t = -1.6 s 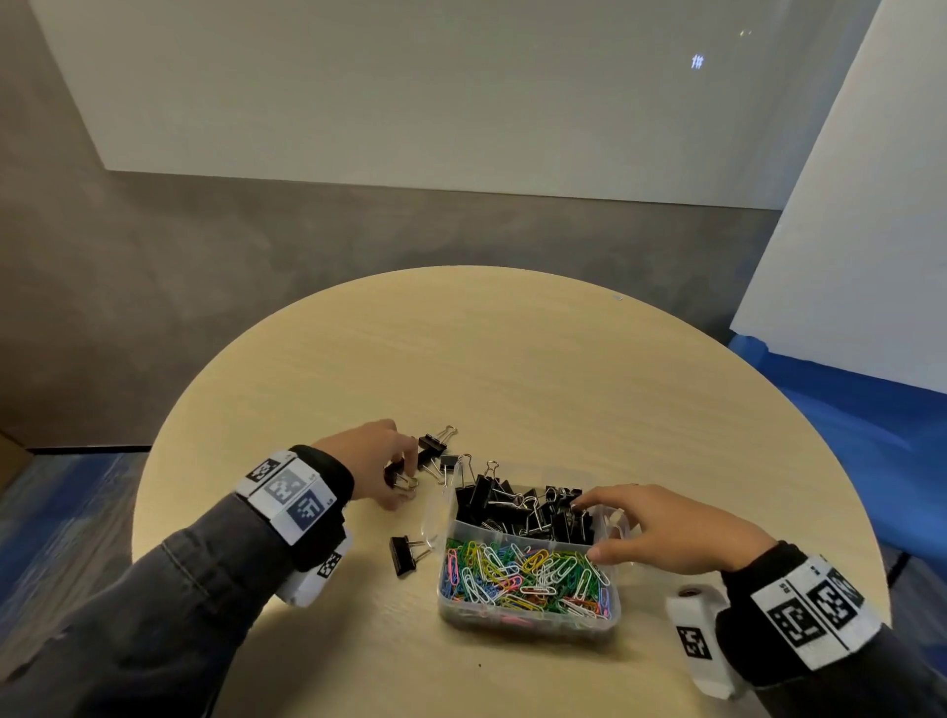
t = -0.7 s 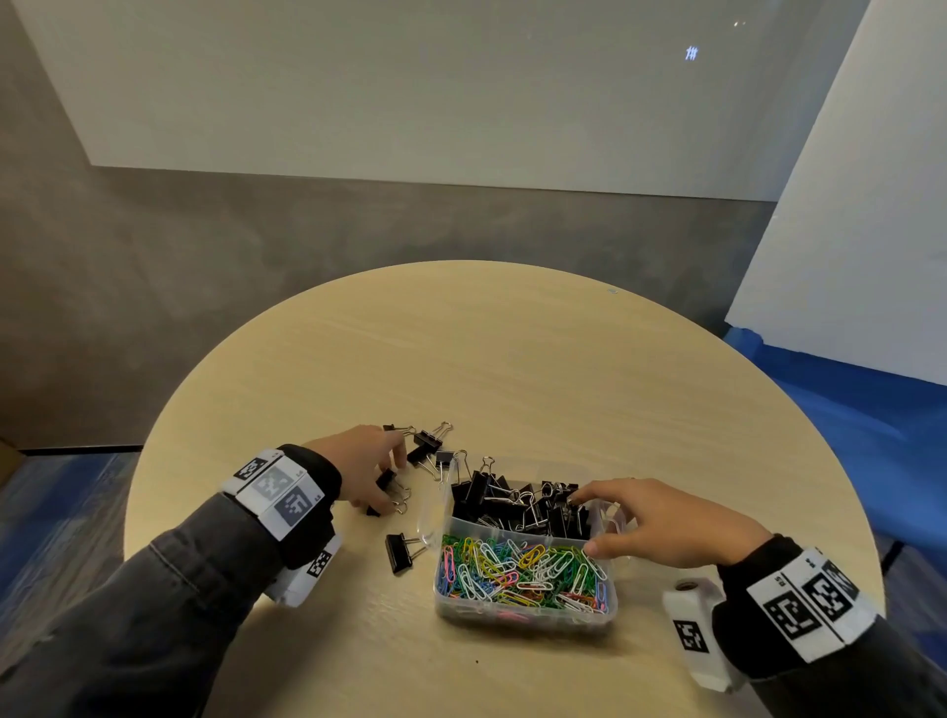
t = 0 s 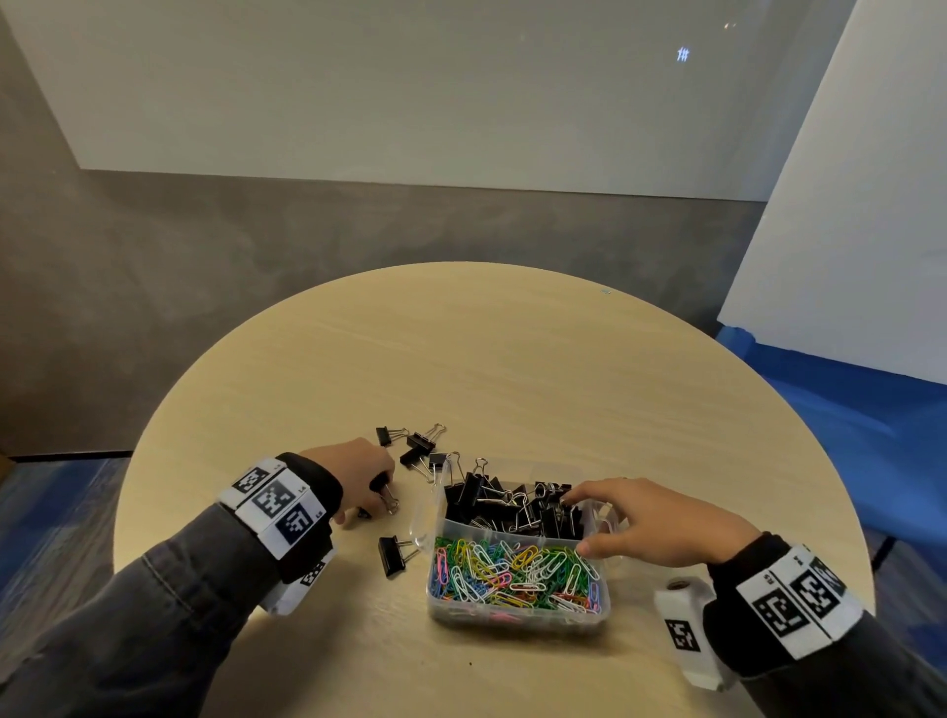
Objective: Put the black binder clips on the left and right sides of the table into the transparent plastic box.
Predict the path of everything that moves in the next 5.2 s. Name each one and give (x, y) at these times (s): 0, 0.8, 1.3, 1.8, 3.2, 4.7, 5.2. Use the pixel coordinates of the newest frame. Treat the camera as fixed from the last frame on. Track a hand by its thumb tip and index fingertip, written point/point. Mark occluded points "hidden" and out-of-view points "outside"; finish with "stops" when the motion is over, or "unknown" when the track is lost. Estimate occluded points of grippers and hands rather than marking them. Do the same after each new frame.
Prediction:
black binder clip: (422, 443) (422, 443) (422, 443) (421, 452) (520, 482) hidden hidden
small black binder clip: (411, 457) (411, 457) (411, 457) (411, 457) (411, 457) (411, 457) (391, 455)
left hand: (380, 505)/(380, 491) (531, 462)/(532, 444) (401, 465)/(427, 422) (416, 476)/(433, 446) (528, 523)/(538, 478) (394, 459)/(419, 421) (391, 465)/(402, 453)

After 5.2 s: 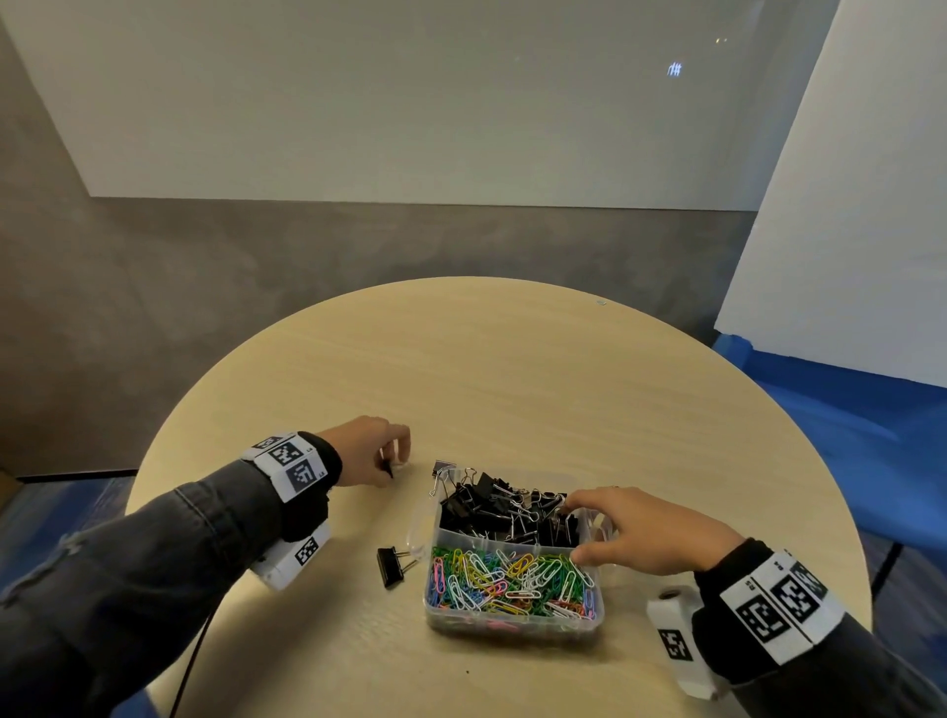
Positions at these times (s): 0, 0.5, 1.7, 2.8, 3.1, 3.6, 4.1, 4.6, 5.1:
small black binder clip: (386, 466) (431, 470) (544, 511) hidden hidden hidden hidden hidden hidden
large black binder clip: (391, 567) (391, 567) (391, 567) (391, 567) (391, 567) (392, 566) (407, 465) (454, 506) hidden
left hand: (389, 477)/(400, 465) (434, 483)/(460, 467) (529, 518)/(549, 502) (430, 452)/(433, 436) (499, 478)/(505, 440) (395, 563)/(399, 520) (413, 477)/(414, 456) (451, 461)/(455, 444) (461, 477)/(455, 480)
right hand: (565, 552)/(551, 505) (564, 552)/(552, 504) (564, 555)/(554, 507) (564, 551)/(554, 505) (564, 552)/(553, 503) (563, 553)/(551, 506) (561, 543)/(559, 487) (557, 503)/(546, 488) (549, 520)/(526, 517)

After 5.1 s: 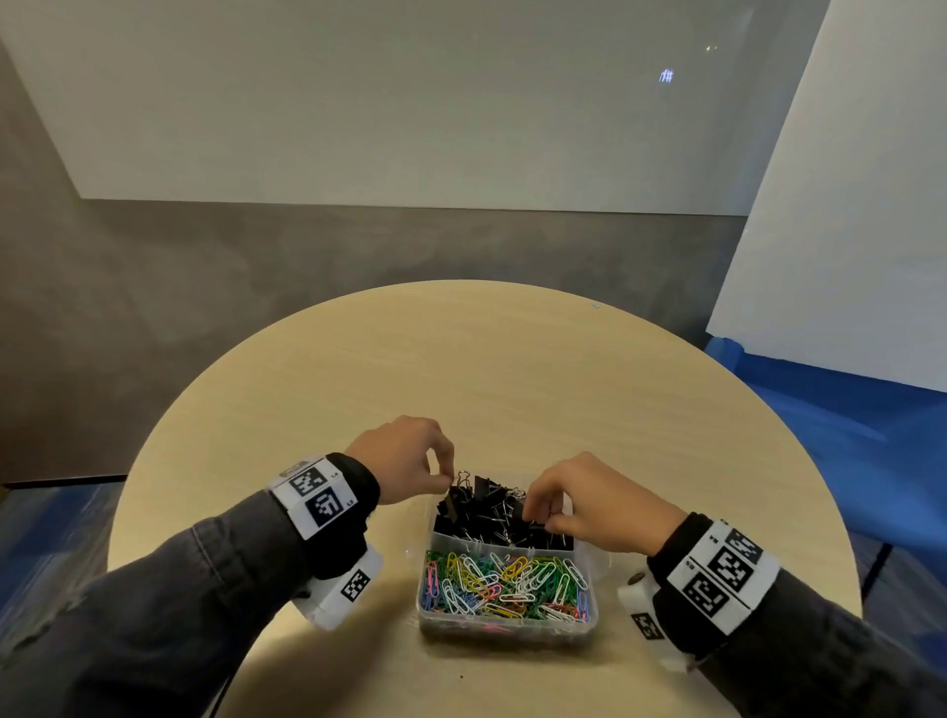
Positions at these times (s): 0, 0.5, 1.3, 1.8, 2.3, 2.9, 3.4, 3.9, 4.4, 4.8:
left hand: (455, 480)/(449, 484) (462, 513)/(450, 503) (477, 534)/(461, 465) (457, 513)/(458, 463) (454, 524)/(457, 485) (448, 528)/(446, 505) stops
right hand: (543, 523)/(520, 520) (524, 518)/(521, 511) (545, 526)/(563, 478) (562, 506)/(565, 479) (565, 547)/(565, 538) (576, 523)/(577, 533) (580, 525)/(573, 534) (573, 534)/(566, 527) (571, 538)/(574, 548) (568, 539)/(576, 547)

